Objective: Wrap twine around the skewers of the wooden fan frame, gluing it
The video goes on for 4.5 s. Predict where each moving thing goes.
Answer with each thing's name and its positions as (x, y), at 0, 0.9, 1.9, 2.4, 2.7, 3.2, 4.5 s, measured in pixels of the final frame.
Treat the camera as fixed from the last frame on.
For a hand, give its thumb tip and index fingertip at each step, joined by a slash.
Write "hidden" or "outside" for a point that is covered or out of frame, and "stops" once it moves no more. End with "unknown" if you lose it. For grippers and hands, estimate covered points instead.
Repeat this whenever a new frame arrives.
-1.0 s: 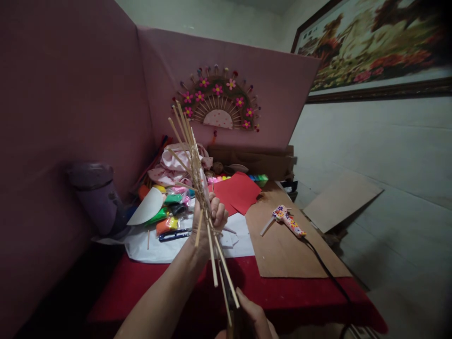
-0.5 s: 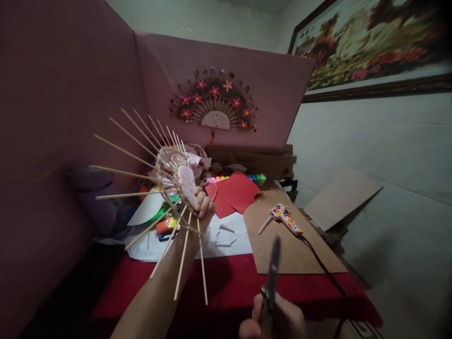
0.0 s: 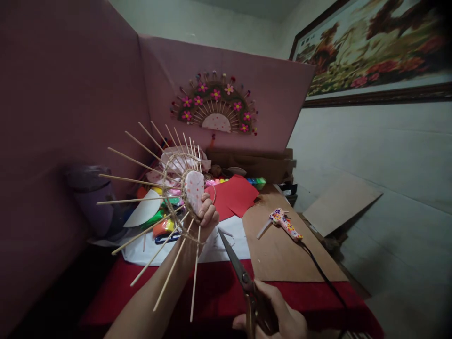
wooden skewer fan frame with dotted base: (189, 190) (192, 189) (205, 180) (212, 184) (207, 186) (207, 188) (199, 187)
gold-handled scissors: (248, 285) (247, 275) (154, 244) stops
strand of jute twine: (213, 192) (210, 227) (219, 222) (229, 222) (221, 225) (222, 224) (225, 240)
left hand: (203, 196)/(202, 200) (185, 186)/(196, 195) (195, 185)/(202, 183) (204, 189)/(209, 185) (199, 190)/(205, 187) (204, 191)/(206, 191) (200, 191)/(199, 188)
right hand: (246, 305)/(253, 281) (267, 294)/(252, 274) (210, 252)/(201, 252) (237, 220)/(227, 225) (229, 230)/(225, 220) (229, 242)/(225, 224) (230, 269)/(222, 251)

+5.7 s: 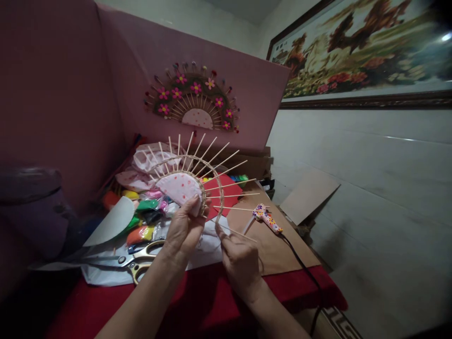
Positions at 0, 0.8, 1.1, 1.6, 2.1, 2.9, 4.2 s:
wooden skewer fan frame with dotted base: (188, 185) (196, 185) (196, 185) (203, 184) (198, 181) (189, 179) (207, 184)
strand of jute twine: (218, 226) (233, 215) (243, 220) (241, 213) (226, 194) (227, 196) hidden
left hand: (197, 197)/(197, 193) (202, 195)/(210, 195) (201, 195)/(207, 197) (206, 198)/(211, 197) (199, 194)/(208, 196) (203, 199)/(205, 196) (214, 210)/(219, 211)
right hand: (224, 239)/(216, 232) (243, 219)/(239, 219) (258, 226)/(261, 226) (252, 214)/(250, 218) (220, 196)/(218, 199) (234, 194)/(232, 195) unknown

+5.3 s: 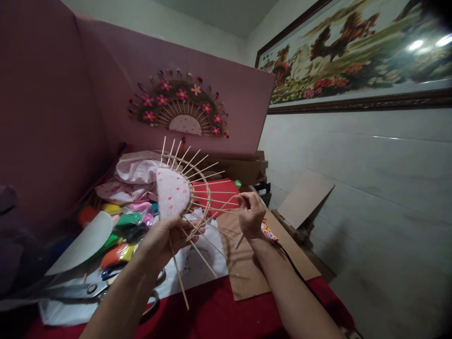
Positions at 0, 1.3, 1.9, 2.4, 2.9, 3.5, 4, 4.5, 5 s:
wooden skewer fan frame with dotted base: (182, 193) (185, 195) (188, 196) (202, 198) (196, 195) (154, 193) (185, 191) (233, 212) (233, 221)
strand of jute twine: (225, 205) (228, 201) (231, 202) (227, 209) (221, 217) (205, 221) (208, 218) (211, 215) (203, 202)
left hand: (189, 225)/(194, 220) (186, 229)/(192, 215) (183, 229)/(194, 217) (202, 236)/(211, 221) (203, 229)/(208, 206) (196, 211)/(199, 206) (195, 209)/(198, 211) (209, 223)/(208, 220) (194, 213)/(196, 207)

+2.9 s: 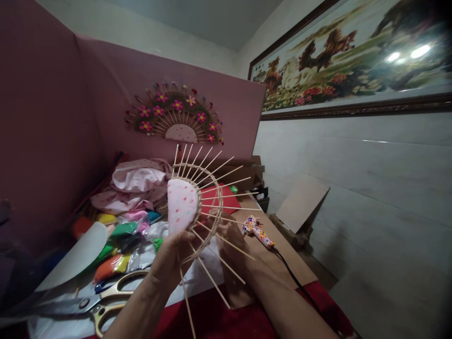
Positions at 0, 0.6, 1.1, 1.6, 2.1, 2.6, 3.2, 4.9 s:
wooden skewer fan frame with dotted base: (191, 202) (149, 202) (180, 199) (229, 219) (229, 227) (229, 227) (234, 222) hidden
strand of jute twine: (217, 224) (200, 228) (204, 225) (206, 222) (198, 209) (199, 213) (205, 212) (210, 210)
left hand: (198, 236)/(203, 213) (191, 219)/(195, 214) (191, 217)/(194, 219) (204, 231)/(204, 228) (189, 220)/(191, 215) (193, 222)/(194, 210) (194, 225)/(201, 220) (200, 228)/(205, 227)
right hand: (210, 216)/(209, 220) (192, 241)/(186, 232) (220, 213)/(213, 215) (241, 200)/(235, 200) (236, 206)/(231, 206) (237, 205)/(232, 206) (241, 202)/(237, 202) unknown

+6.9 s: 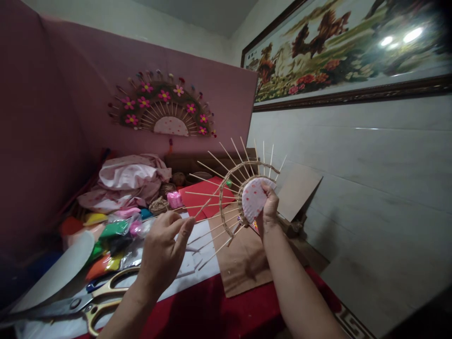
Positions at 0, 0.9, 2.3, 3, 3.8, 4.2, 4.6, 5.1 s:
wooden skewer fan frame with dotted base: hidden (246, 195) (254, 192) (244, 194) (248, 189) (241, 191) (238, 193) (236, 195)
strand of jute twine: (204, 206) (210, 207) (211, 207) (221, 208) (209, 219) (202, 217) (201, 218) (197, 220)
ball of jute twine: (159, 206) (159, 206) (161, 208) (164, 213) stops
left hand: (192, 222)/(195, 229) (177, 213)/(197, 227) (200, 229)/(204, 231) (178, 220)/(222, 224) (208, 236)/(211, 233) (204, 224)/(205, 223) (200, 226)/(201, 224) (201, 221)/(201, 226)

